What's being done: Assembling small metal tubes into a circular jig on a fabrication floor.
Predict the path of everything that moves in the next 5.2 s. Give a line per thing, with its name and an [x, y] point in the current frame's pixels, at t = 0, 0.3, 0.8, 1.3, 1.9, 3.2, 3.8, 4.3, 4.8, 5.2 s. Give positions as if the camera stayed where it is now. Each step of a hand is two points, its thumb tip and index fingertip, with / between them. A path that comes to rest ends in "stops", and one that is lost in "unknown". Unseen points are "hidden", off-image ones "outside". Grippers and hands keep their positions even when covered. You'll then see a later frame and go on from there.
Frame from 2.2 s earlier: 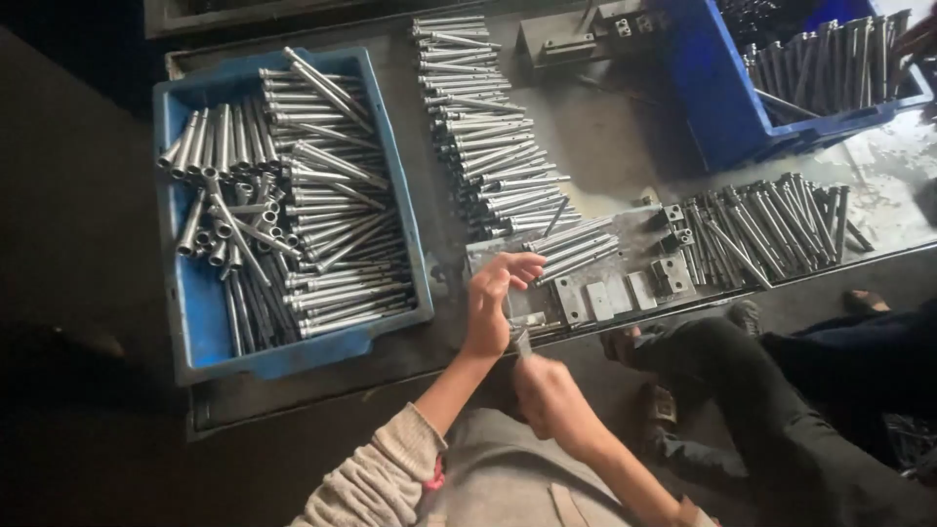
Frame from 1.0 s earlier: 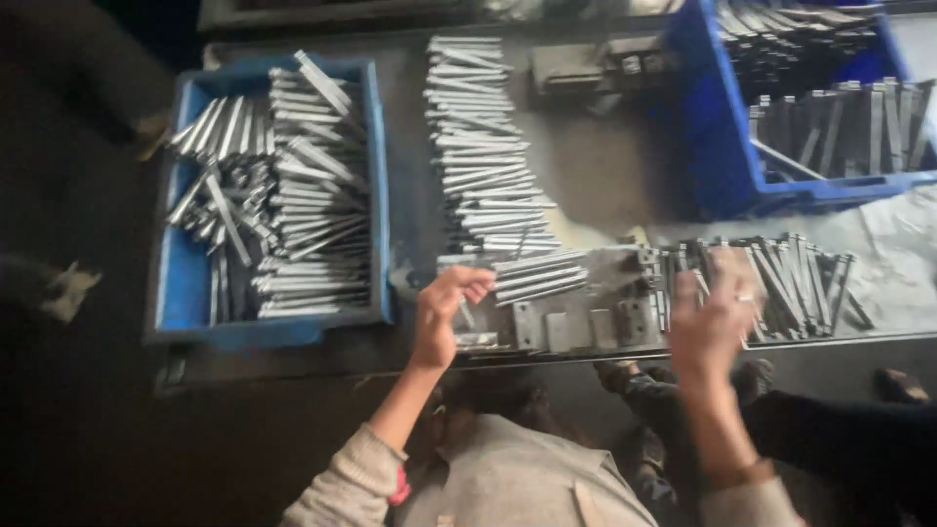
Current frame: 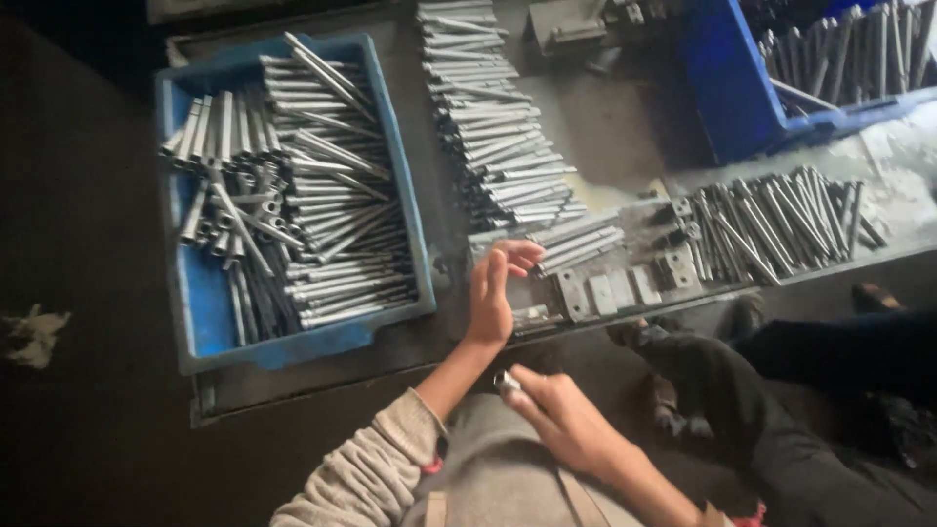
steel tube: [511, 386] [628, 283] [674, 274] hidden hidden hidden hidden hidden hidden hidden
bundle of steel tubes: [337, 155] [337, 155] [337, 155] [337, 155] [337, 174] [502, 233] [499, 272] stops
steel tube: hidden hidden hidden hidden hidden hidden [536, 272] [560, 336] [534, 371] [560, 347]
left hand: [496, 252]/[539, 254] [505, 250]/[545, 251] [495, 257]/[527, 250] [495, 269]/[528, 266] [329, 296]/[345, 302] [528, 295]/[499, 216] [551, 289]/[515, 237] [535, 274]/[526, 240] [531, 280]/[523, 238] [539, 288]/[525, 245]
right hand: [506, 391]/[530, 409] [617, 288]/[609, 273] [667, 291]/[656, 290] [568, 205]/[543, 128] [333, 230]/[291, 117] [467, 268]/[479, 213] [535, 308]/[530, 271] [558, 326]/[540, 354] [527, 331]/[516, 356] [560, 348]/[546, 346]

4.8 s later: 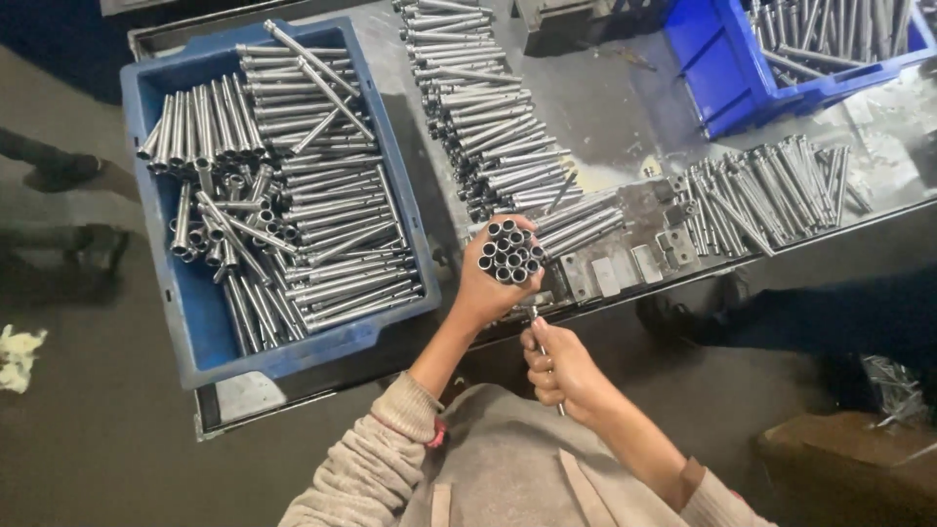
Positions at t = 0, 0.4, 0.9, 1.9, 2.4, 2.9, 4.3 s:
steel tube: [546, 359] [570, 333] [628, 271] [632, 280] [819, 181] hidden hidden
steel tube: hidden hidden hidden hidden hidden [632, 235] [631, 285]
right hand: [536, 319]/[526, 345] [570, 334]/[555, 332] [597, 279]/[600, 273] [599, 295]/[601, 286] [787, 170]/[839, 141] [625, 242]/[598, 248] [595, 296]/[598, 290]

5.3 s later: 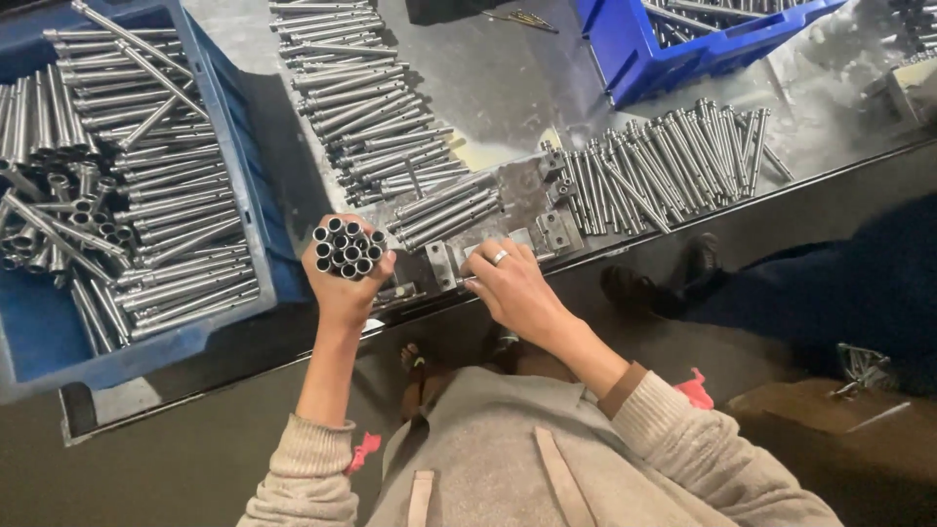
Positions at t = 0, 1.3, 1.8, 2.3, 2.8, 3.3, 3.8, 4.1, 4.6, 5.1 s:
bundle of steel tubes: [348, 249] [342, 258] [333, 252] [336, 252] [359, 256] [337, 264] [328, 266] [335, 255] [346, 264] [344, 260]
steel tube: hidden hidden [429, 295] [369, 352] [500, 263] [669, 161] hidden hidden hidden hidden
steel tube: hidden hidden hidden hidden hidden hidden [459, 243] [409, 353] [449, 316] [499, 260]
left hand: [396, 246]/[367, 232] [382, 252]/[359, 238] [375, 248]/[358, 230] [378, 252]/[363, 231] [403, 252]/[383, 231] [386, 243]/[363, 236] [374, 251]/[349, 237] [375, 247]/[354, 231] [383, 258]/[368, 236] [389, 251]/[372, 232]
right hand: [465, 284]/[471, 278] [421, 215]/[399, 208] [426, 284]/[401, 303] [367, 351]/[363, 382] [465, 276]/[468, 271] [627, 174]/[666, 129] [434, 234]/[420, 248] [398, 316]/[381, 334] [452, 321]/[442, 310] [464, 274]/[471, 271]

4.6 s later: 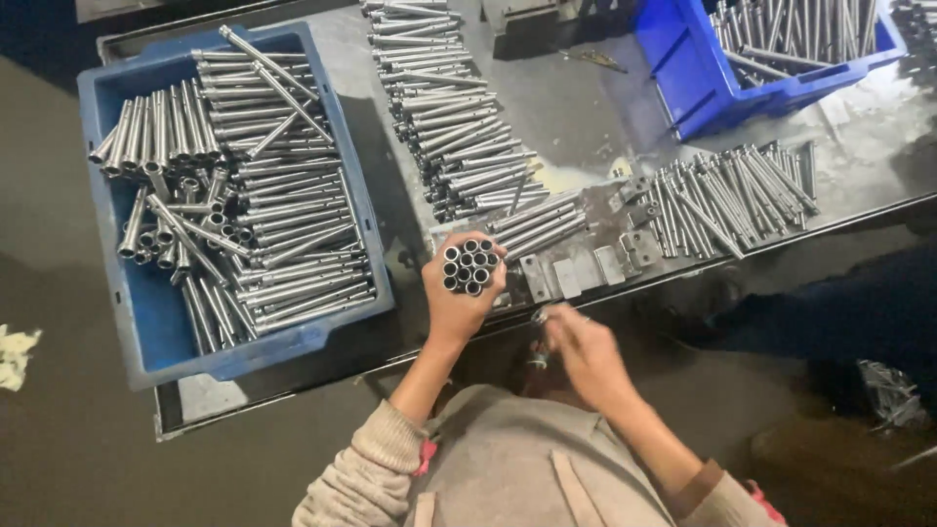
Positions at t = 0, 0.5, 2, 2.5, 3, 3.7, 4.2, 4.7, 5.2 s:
bundle of steel tubes: [470, 268] [467, 264] [448, 265] [461, 256] [474, 263] [469, 261] [475, 274] [454, 264] [458, 262]
steel tube: [548, 324] [592, 271] hidden hidden hidden hidden hidden hidden hidden
steel tube: hidden hidden [501, 346] [528, 353] [595, 282] [589, 279] [766, 179] hidden hidden
steel tube: hidden hidden hidden hidden hidden hidden hidden [508, 334] [504, 360]
left hand: [506, 263]/[492, 242] [509, 257]/[491, 239] [484, 256]/[472, 249] [497, 255]/[482, 239] [505, 254]/[493, 243] [505, 250]/[493, 240] [514, 260]/[498, 247] [490, 251]/[478, 237] [495, 256]/[481, 234]
right hand: [552, 328]/[540, 318] [559, 284]/[564, 282] [499, 331]/[486, 355] [513, 327]/[506, 348] [582, 288]/[573, 274] [560, 294]/[562, 286] [741, 175]/[774, 142] [508, 328]/[489, 350] [492, 322]/[487, 350]

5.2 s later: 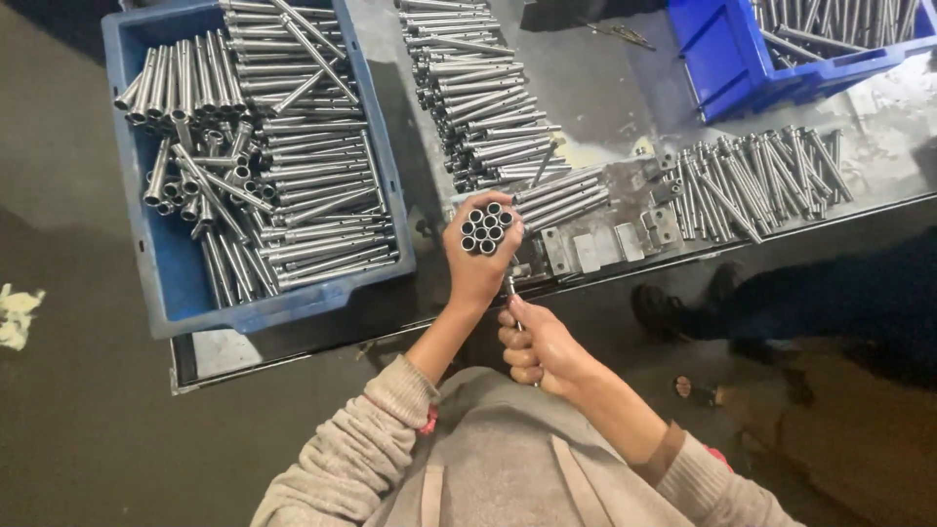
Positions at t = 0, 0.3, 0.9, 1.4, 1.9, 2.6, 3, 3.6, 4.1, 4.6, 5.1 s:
bundle of steel tubes: [485, 230] [487, 227] [507, 238] [504, 242] [484, 240] [484, 237] [483, 237] [492, 236] [488, 244] [498, 245] [478, 241]
steel tube: [523, 331] [527, 332] [482, 78] hidden hidden hidden hidden hidden hidden hidden hidden
steel tube: hidden hidden hidden [535, 224] [523, 336] [544, 332] [547, 327] [624, 260] hidden hidden hidden
steel tube: hidden hidden hidden hidden hidden hidden hidden hidden hidden [542, 239] [523, 335]
left hand: [522, 225]/[510, 202] [525, 222]/[510, 208] [544, 239]/[530, 215] [542, 231]/[534, 212] [514, 229]/[513, 227] [516, 226]/[515, 221] [519, 224]/[517, 220] [526, 223]/[507, 224] [524, 225]/[510, 225] [538, 238]/[527, 229] [516, 229]/[508, 232]
right hand: [512, 294]/[506, 320] [514, 296]/[513, 323] [472, 98]/[463, 83] [544, 238]/[515, 219] [515, 297]/[511, 333] [535, 302]/[523, 325] [537, 288]/[528, 314] [585, 272]/[583, 266] [731, 194]/[730, 185] [533, 244]/[527, 244] [516, 296]/[503, 320]

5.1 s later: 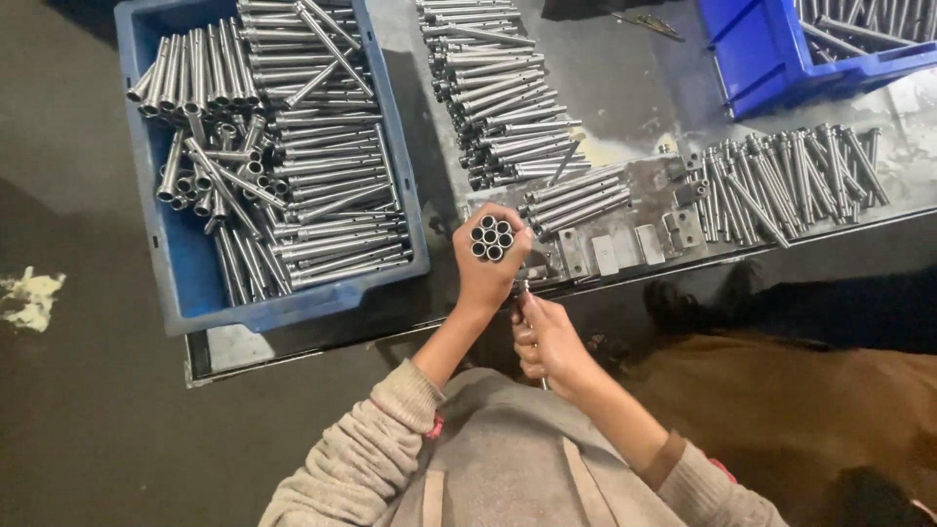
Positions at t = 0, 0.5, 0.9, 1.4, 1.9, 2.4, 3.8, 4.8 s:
bundle of steel tubes: [492, 239] [513, 236] [499, 241] [502, 233] [498, 236] [500, 243] [494, 234] [502, 235]
steel tube: [534, 334] [554, 330] [628, 268] [633, 263] [625, 261] [808, 169] hidden hidden
steel tube: hidden hidden hidden hidden hidden hidden [530, 327] [630, 265]
left hand: [532, 227]/[523, 230] [552, 235]/[535, 212] [539, 225]/[533, 221] [542, 218]/[541, 216] [535, 217]/[533, 214] stops
right hand: [528, 294]/[514, 318] [545, 285]/[532, 313] [623, 273]/[618, 263] [594, 275]/[596, 272] [605, 287]/[616, 260] [773, 171]/[805, 163] [531, 300]/[517, 326] [624, 268]/[612, 253]

